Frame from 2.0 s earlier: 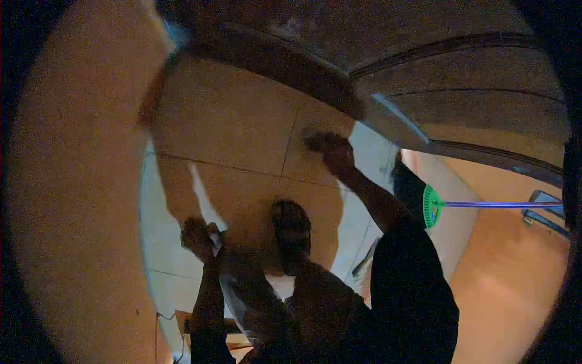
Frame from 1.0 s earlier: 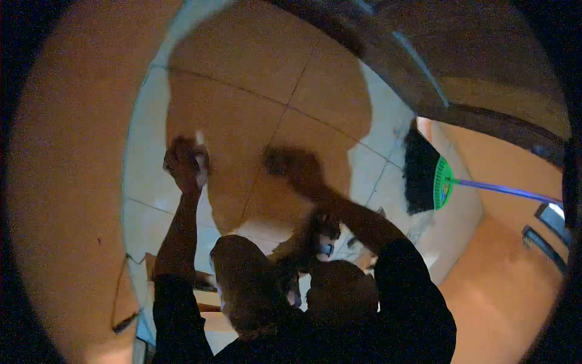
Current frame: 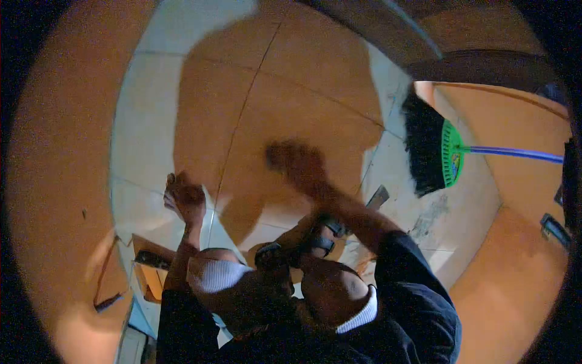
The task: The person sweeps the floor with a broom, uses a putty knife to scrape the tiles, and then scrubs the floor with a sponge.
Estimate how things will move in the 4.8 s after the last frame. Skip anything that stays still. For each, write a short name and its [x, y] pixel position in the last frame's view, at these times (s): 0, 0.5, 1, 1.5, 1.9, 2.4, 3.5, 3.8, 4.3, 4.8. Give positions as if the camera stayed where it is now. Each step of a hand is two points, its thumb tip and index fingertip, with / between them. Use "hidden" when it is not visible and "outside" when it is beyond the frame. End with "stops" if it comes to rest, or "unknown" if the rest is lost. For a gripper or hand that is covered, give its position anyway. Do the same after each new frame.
dark scrubbing sponge: [277, 155] [283, 142] [278, 75] [343, 151] [324, 185] [284, 145] [224, 104] [141, 77] [145, 65] [187, 101]
left hand: [194, 186]/[183, 173] [191, 189]/[177, 178] [190, 190]/[175, 178] [189, 191]/[178, 180] [187, 184]/[176, 176] [187, 191]/[174, 182] [198, 196]/[180, 189] [188, 195]/[171, 193] [197, 232]/[183, 231] [197, 231]/[184, 239]
right hand: [289, 160]/[287, 149] [286, 137]/[285, 126] [282, 106]/[284, 92] [341, 158]/[348, 142] [330, 203]/[329, 190] [290, 151]/[286, 142] [221, 102]/[213, 98] [151, 68]/[143, 71] [154, 62]/[154, 61] [172, 95]/[176, 85]

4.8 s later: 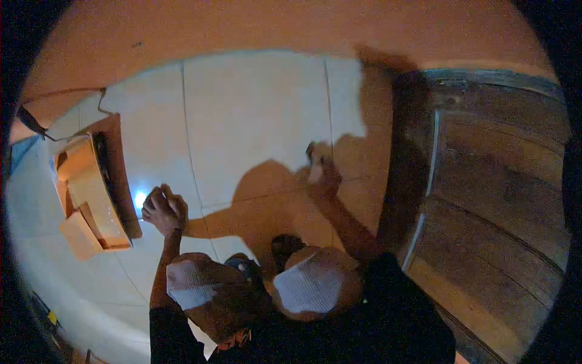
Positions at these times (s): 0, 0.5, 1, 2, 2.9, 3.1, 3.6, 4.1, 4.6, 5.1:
dark scrubbing sponge: [313, 152] [315, 107] [315, 80] [280, 83] [276, 84] [266, 130] [255, 95] [239, 68] [250, 61] [251, 105]
right hand: [316, 137]/[321, 131] [318, 119]/[318, 109] [314, 84]/[310, 73] [290, 91]/[285, 78] [284, 97]/[280, 87] [261, 118]/[256, 112] [260, 104]/[253, 90] [248, 85]/[242, 72] [257, 78]/[251, 73] [259, 104]/[253, 92]

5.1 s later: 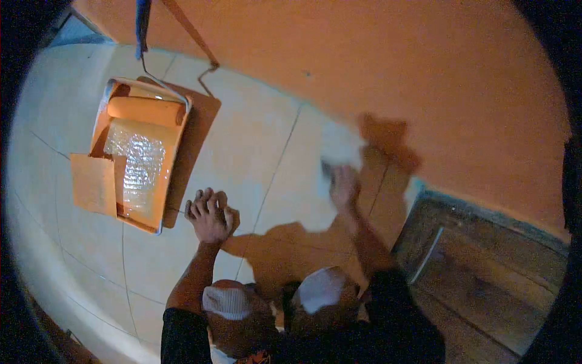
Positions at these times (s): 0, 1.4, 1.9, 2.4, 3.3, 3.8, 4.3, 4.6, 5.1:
dark scrubbing sponge: [328, 170] [284, 192] [306, 172] [278, 184] [270, 215] [322, 185] [268, 261] [303, 251] [345, 187]
right hand: [334, 173]/[334, 162] [291, 188]/[287, 175] [316, 178]/[316, 166] [282, 194]/[284, 180] [282, 199]/[292, 187] [317, 200]/[325, 192] [267, 263]/[271, 254] [307, 248]/[316, 239] [338, 205]/[345, 194]

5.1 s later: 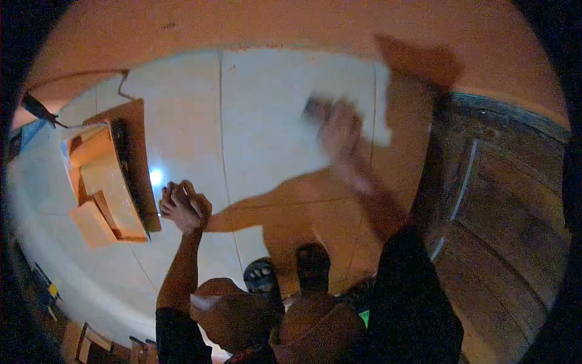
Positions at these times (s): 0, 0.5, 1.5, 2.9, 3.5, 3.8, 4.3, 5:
dark scrubbing sponge: [316, 110] [291, 77] [246, 233] [284, 264] hidden hidden hidden hidden
orange paint tray: [105, 182] [105, 182] [105, 182] [105, 182] [105, 182] [105, 182] [103, 191] [100, 223]
paint roller with blue handle: [90, 148] [90, 148] [90, 148] [90, 148] [90, 148] [90, 148] [91, 156] [84, 192]
paint-covered cardboard square: [93, 224] [93, 224] [93, 224] [93, 224] [93, 224] [93, 224] [110, 205] [111, 231]
left hand: [196, 195]/[179, 183] [192, 199]/[176, 186] [208, 216]/[204, 198] [204, 213]/[198, 195] [130, 255]/[134, 249] [89, 247]/[96, 242] [81, 216]/[86, 209] [107, 255]/[106, 249]
right hand: [316, 136]/[320, 119] [310, 83]/[306, 78] [270, 229]/[270, 215] [286, 267]/[302, 258] [279, 270]/[296, 264] [288, 270]/[305, 262] [300, 266]/[314, 257] [302, 252]/[314, 241]

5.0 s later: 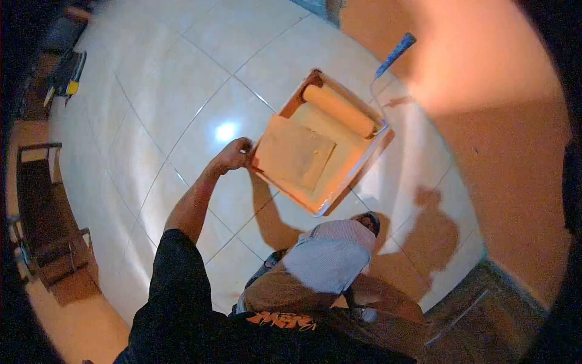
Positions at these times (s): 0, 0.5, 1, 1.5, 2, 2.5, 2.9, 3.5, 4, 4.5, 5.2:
dark scrubbing sponge: hidden hidden hidden hidden [375, 241] [390, 235] [422, 183] [364, 223] [404, 195] [421, 156] [401, 181]
orange paint tray: [320, 142] [191, 188] [151, 200] [148, 183] stops
paint roller with blue handle: [339, 111] [183, 158] [134, 188] [129, 180] stops
paint-covered cardboard square: [291, 151] [185, 209] [156, 215] [152, 193] stops
left hand: [255, 157]/[252, 150] [171, 231]/[171, 225] [163, 243]/[161, 241] [195, 231]/[195, 231] [230, 151]/[221, 150] [223, 149]/[217, 150] [212, 149]/[204, 150] [244, 140]/[235, 141] [241, 139]/[231, 140] [245, 138]/[236, 140] [253, 128]/[245, 130]
right hand: [405, 285]/[411, 283] [373, 264]/[380, 259] [347, 244]/[352, 238] [339, 248]/[343, 242] [373, 252]/[376, 248] [392, 242]/[397, 233] [419, 196]/[424, 188] [367, 222]/[370, 212] [404, 194]/[409, 188] [410, 179]/[415, 173] [404, 185]/[407, 179]

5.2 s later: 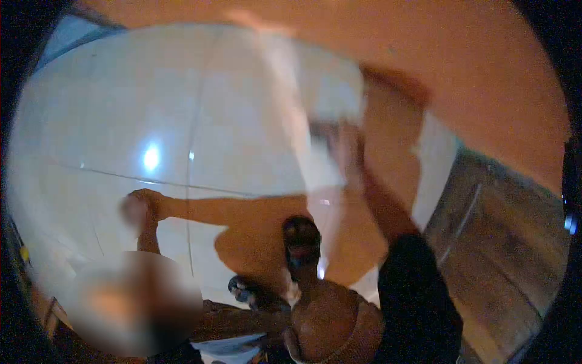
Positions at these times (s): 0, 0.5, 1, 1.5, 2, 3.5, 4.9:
dark scrubbing sponge: [321, 130] [336, 77] [346, 82] [330, 122] [308, 132] [257, 202] [232, 209]
right hand: [328, 134]/[328, 123] [344, 89]/[345, 79] [352, 99]/[350, 90] [335, 125]/[337, 117] [317, 135]/[318, 121] [261, 201]/[244, 196] [242, 211]/[234, 197]

